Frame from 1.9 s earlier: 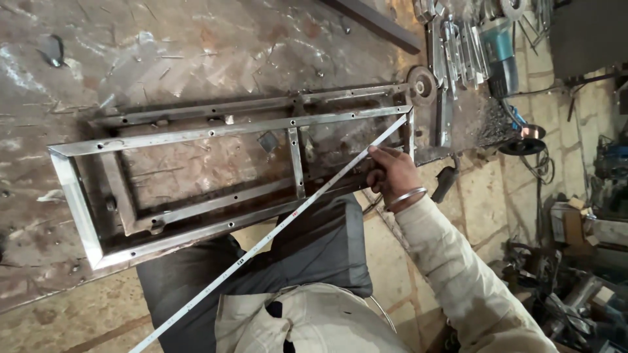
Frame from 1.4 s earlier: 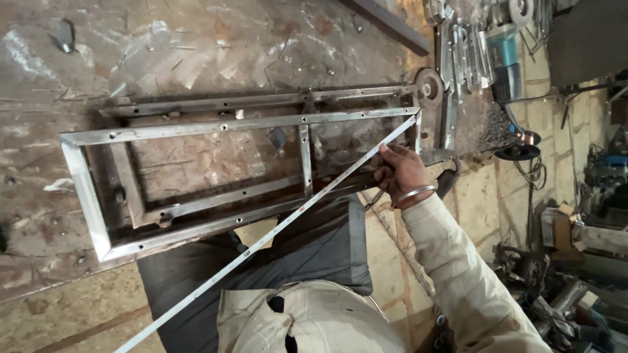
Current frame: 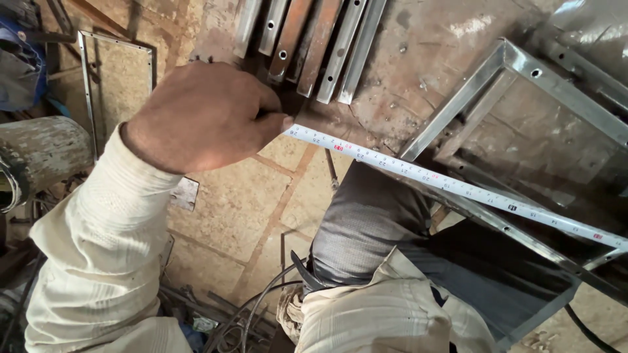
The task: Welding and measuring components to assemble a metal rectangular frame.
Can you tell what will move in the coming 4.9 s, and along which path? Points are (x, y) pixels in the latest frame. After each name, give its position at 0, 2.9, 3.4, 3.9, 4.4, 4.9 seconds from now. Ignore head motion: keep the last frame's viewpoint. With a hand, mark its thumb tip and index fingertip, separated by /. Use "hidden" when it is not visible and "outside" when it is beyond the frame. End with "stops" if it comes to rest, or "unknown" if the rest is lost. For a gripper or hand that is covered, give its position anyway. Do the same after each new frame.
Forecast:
orange tape measure: (412, 172) (511, 210) (521, 200) (500, 207) (513, 204) (515, 205)
left hand: (284, 120)/(269, 119) (469, 152)/(469, 153) (484, 122)/(482, 131) (461, 93)/(460, 97) (461, 80)/(455, 94) (471, 72)/(461, 85)

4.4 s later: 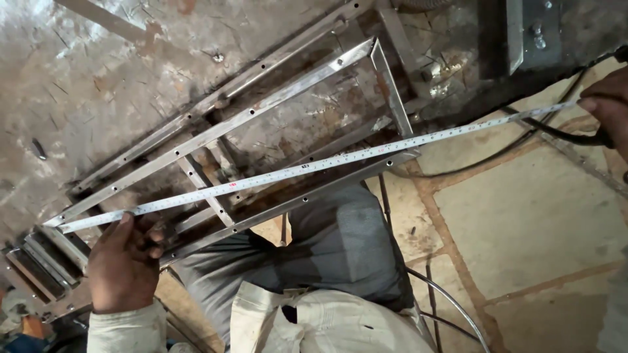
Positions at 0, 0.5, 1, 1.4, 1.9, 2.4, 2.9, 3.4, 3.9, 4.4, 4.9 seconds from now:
orange tape measure: (319, 165) (317, 166) (320, 166) (324, 164) (303, 253) (139, 268) (53, 296) (85, 256) stops
rectangular steel frame with crossbar: (231, 176) (231, 176) (231, 176) (231, 176) (231, 176) (231, 176) (231, 176) (242, 157) outside outside outside
hammer with long dark handle: (98, 17) (98, 17) (98, 17) (98, 17) (98, 17) (98, 17) (98, 17) (98, 17) (98, 17) (98, 17) outside
left hand: (122, 216)/(136, 219) (113, 214)/(130, 214) (120, 213)/(135, 213) (123, 208)/(140, 208) (292, 272)/(299, 262) (110, 303)/(103, 287) (52, 307)/(9, 306) (171, 170)/(138, 146) outside outside outside
right hand: (587, 99)/(586, 102) (564, 109)/(568, 109) (576, 106)/(577, 100) (582, 115)/(584, 111) (351, 237)/(352, 199) outside/(136, 307) (384, 207)/(404, 177) (315, 212)/(300, 187) (155, 70)/(112, 48) outside outside

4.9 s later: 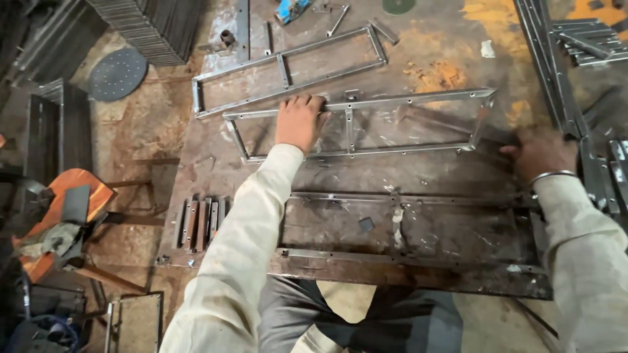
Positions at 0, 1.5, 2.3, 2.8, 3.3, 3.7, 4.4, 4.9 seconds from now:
rectangular steel frame with crossbar: (353, 129) (367, 113) (410, 131) stops
black MIG welding torch: hidden outside outside (569, 236) (553, 213) (552, 214) (554, 212) (557, 210)
hammer with long dark handle: (459, 126) (594, 133) stops
left hand: (331, 116)/(323, 101) (343, 97)/(339, 82) (413, 258)/(409, 240) (567, 275)/(548, 235) (552, 254)/(536, 221) (554, 247)/(535, 220) (561, 241)/(540, 215) (555, 252)/(541, 215)
right hand: (502, 148)/(523, 136) outside outside (571, 264)/(550, 259) (559, 246)/(528, 238) (552, 248)/(523, 241) (553, 247)/(520, 242) (558, 239)/(525, 235)

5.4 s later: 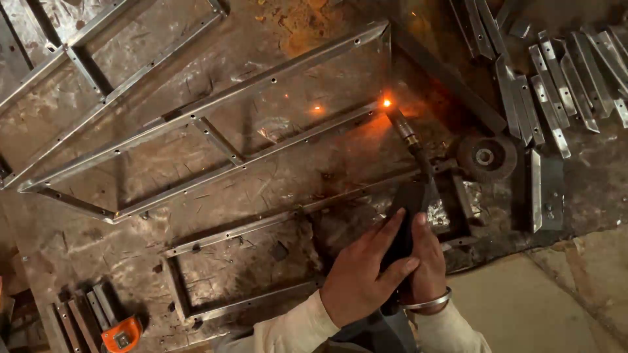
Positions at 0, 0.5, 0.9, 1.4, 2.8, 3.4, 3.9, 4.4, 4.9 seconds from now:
black MIG welding torch: (408, 204) (409, 203) (410, 203) (409, 203) (428, 188) (424, 178) (415, 174) stops
left hand: (415, 259)/(398, 209) (415, 263)/(397, 208) (415, 263)/(397, 208) (415, 262)/(399, 207) (419, 256)/(402, 196) (415, 231)/(395, 171) (411, 228)/(386, 169) (412, 227)/(389, 165) (409, 227)/(386, 164)
right hand: (428, 219)/(401, 218) (426, 216)/(399, 214) (427, 215)/(395, 217) (427, 215)/(394, 219) (438, 204)/(404, 197) (436, 196)/(403, 200) (429, 193)/(407, 177) (429, 190)/(403, 174) (428, 191)/(398, 181)

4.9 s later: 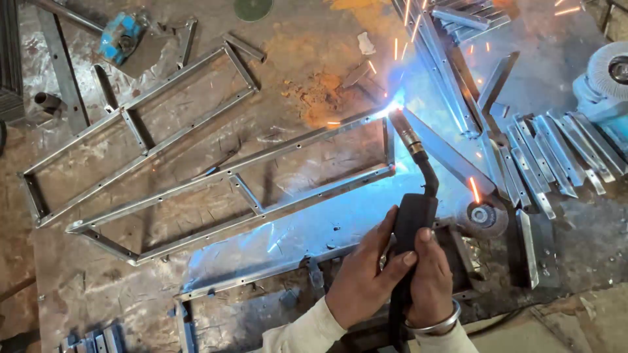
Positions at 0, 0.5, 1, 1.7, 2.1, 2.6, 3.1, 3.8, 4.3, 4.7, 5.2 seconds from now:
right hand: (429, 234)/(402, 225) (429, 230)/(402, 223) (426, 235)/(399, 229) (432, 243)/(416, 225) (427, 231)/(402, 224) (427, 234)/(398, 242) (426, 236)/(401, 229) (425, 240)/(402, 239) (429, 232)/(402, 227) (428, 237)/(399, 231) (428, 229)/(406, 220)

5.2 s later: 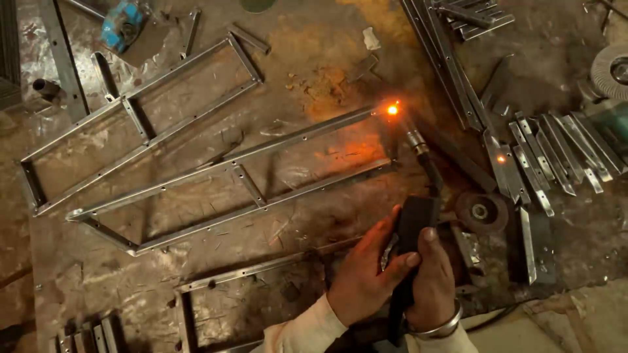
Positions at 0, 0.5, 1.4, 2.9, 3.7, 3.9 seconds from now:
right hand: (431, 231)/(407, 221) (418, 249)/(416, 230) (430, 226)/(403, 217) (429, 229)/(405, 223) (434, 232)/(407, 220) (431, 227)/(405, 226)

